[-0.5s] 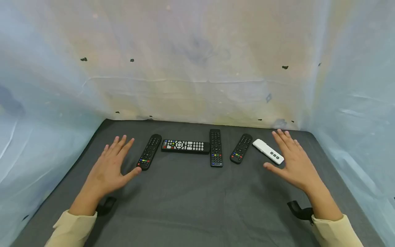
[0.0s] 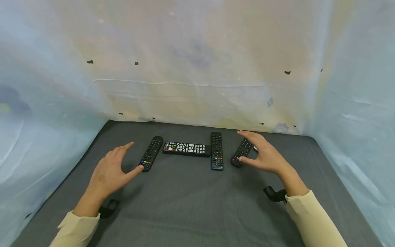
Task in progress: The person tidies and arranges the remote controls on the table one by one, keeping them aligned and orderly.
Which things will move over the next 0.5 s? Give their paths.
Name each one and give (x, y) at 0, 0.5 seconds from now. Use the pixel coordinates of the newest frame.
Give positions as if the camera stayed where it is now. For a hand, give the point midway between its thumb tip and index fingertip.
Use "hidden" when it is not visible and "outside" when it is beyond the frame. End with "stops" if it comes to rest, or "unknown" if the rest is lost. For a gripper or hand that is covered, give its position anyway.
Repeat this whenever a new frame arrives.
right hand: (236, 146) (204, 138)

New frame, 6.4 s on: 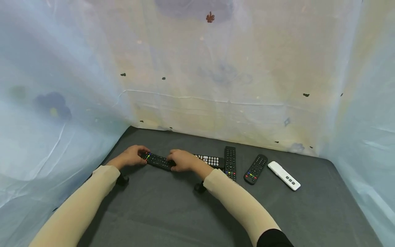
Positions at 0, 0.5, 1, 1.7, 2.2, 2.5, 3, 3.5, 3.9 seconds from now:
left hand: (145, 157) (148, 154) (153, 150) (155, 148) (155, 147) (155, 148) (156, 147) (155, 149) (169, 151)
right hand: (165, 166) (164, 169) (162, 171) (154, 173) (148, 172) (148, 172) (147, 172) (149, 172) (160, 170)

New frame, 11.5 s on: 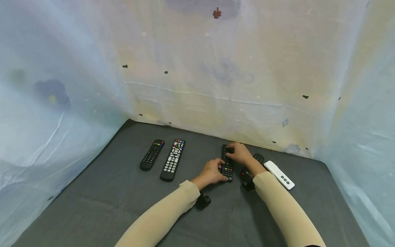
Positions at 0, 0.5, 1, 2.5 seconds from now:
left hand: (224, 172) (221, 172) (221, 173) (208, 169)

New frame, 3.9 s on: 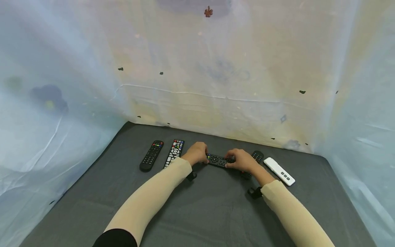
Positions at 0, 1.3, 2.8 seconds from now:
rectangular black remote control: (218, 161) (212, 166) (203, 165)
left hand: (206, 159) (205, 153) (209, 150)
right hand: (223, 163) (212, 170) (210, 170)

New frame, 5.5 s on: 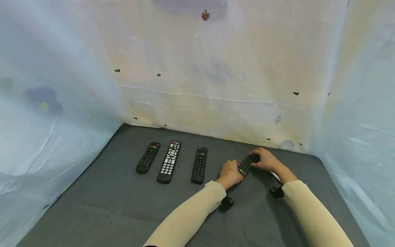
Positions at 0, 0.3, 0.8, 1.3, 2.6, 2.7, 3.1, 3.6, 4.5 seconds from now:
short rounded black remote control: (248, 164) (247, 164) (245, 164) (243, 164) (241, 165) (241, 165) (243, 168) (243, 171) (236, 172)
left hand: (239, 173) (240, 174) (236, 171) (234, 169) (230, 163) (230, 162) stops
right hand: (248, 160) (248, 160) (248, 161) (248, 160) (245, 165) (245, 165) (246, 170) (246, 175) (237, 179)

